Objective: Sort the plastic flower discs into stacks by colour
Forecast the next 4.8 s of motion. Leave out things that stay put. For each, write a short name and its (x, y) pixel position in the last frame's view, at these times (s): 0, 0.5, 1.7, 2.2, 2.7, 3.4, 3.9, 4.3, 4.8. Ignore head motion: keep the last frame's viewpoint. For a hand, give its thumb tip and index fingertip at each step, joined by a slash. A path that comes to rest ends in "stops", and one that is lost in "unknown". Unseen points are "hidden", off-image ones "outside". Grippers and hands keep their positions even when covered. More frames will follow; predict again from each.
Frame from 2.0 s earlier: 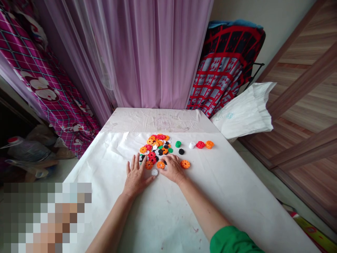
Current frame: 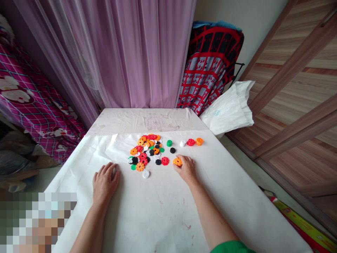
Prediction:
orange flower disc: (177, 161) (183, 154) stops
orange flower disc: (177, 162) (183, 155) hidden hidden hidden hidden hidden hidden hidden
black flower disc: (158, 162) (158, 162) (158, 162) (159, 162) (162, 159) (173, 150) (173, 150) (173, 150) hidden
black flower disc: hidden hidden hidden hidden (158, 163) (158, 163) (159, 162) (165, 158) (173, 150)
right hand: (176, 163)/(176, 157) (181, 156)/(183, 150) (167, 159)/(167, 158) (159, 163)/(160, 160) (164, 161)/(163, 157) (174, 150)/(174, 147) (160, 166)/(159, 163) (166, 159)/(166, 156) (174, 150)/(174, 148)

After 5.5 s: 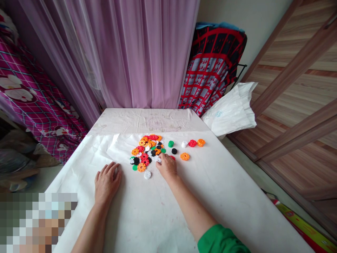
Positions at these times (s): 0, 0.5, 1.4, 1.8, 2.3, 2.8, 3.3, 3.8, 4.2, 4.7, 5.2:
orange flower disc: (142, 167) (142, 167) (142, 167) (142, 167) (142, 167) (156, 160) (170, 152) (186, 154) (185, 156) stops
white flower disc: (158, 160) (148, 172) (148, 174) stops
right hand: (159, 162)/(160, 158) (149, 176)/(148, 171) (140, 168)/(138, 163) (145, 164)/(142, 162) (143, 167)/(143, 161) (136, 173)/(138, 161) (168, 155)/(169, 150) (185, 157)/(185, 153) (193, 163)/(190, 164) (193, 161)/(182, 151) (187, 159)/(180, 154)

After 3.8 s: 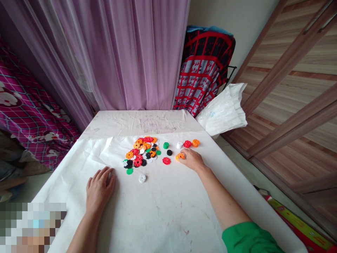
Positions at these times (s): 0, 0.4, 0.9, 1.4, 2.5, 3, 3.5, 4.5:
orange flower disc: (153, 154) (153, 154) (153, 154) (153, 154) (153, 154) (153, 154) (153, 154) (161, 153)
left hand: (111, 174)/(112, 170) (112, 175)/(112, 170) (111, 174)/(111, 170) (111, 174)/(112, 169) (119, 168)/(120, 162) stops
right hand: (180, 159)/(180, 154) (188, 164)/(185, 166) (188, 162)/(177, 152) (182, 160)/(175, 156) (151, 153)/(148, 148) (145, 161)/(144, 160) (155, 170)/(150, 170) (161, 154)/(161, 152)

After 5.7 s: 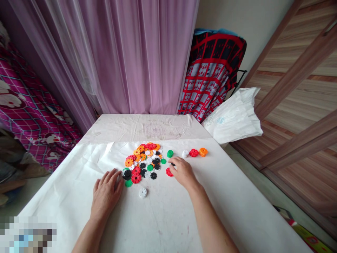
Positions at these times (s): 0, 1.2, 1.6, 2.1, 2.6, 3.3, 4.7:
orange flower disc: hidden hidden hidden (182, 159) (186, 167) stops
right hand: (172, 165)/(167, 163) (152, 166)/(156, 162) (154, 165)/(156, 158) (185, 157)/(183, 157) (190, 164)/(189, 163) (181, 168)/(188, 166) (128, 166)/(124, 167)

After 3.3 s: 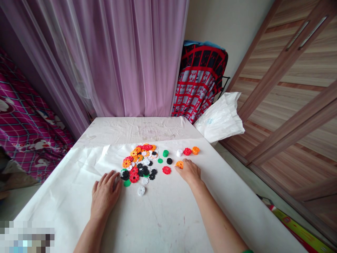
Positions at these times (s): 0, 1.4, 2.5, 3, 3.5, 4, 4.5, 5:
orange flower disc: hidden (124, 165) (181, 165) (180, 165) (179, 164) (198, 161) (201, 158) (199, 155)
right hand: (177, 166)/(182, 164) (126, 167)/(121, 169) (184, 160)/(183, 159) (180, 167)/(182, 160) (178, 169)/(177, 160) (196, 165)/(197, 161) (199, 163)/(199, 158) (198, 161)/(198, 155)

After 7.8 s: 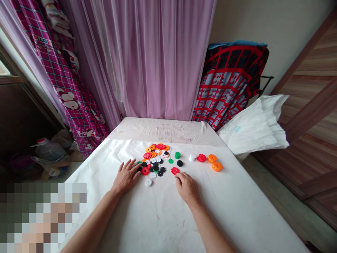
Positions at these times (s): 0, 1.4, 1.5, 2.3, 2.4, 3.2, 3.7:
white flower disc: (153, 175) (154, 177) (154, 176) (150, 182) stops
left hand: (138, 171)/(141, 164) (130, 163)/(132, 159) (129, 163)/(131, 158) (131, 165)/(133, 159) stops
right hand: (180, 179)/(176, 179) (158, 180)/(153, 177) (157, 180)/(153, 175) (150, 185)/(151, 181) (150, 185)/(151, 181) (148, 188)/(147, 180) (147, 184)/(149, 176)

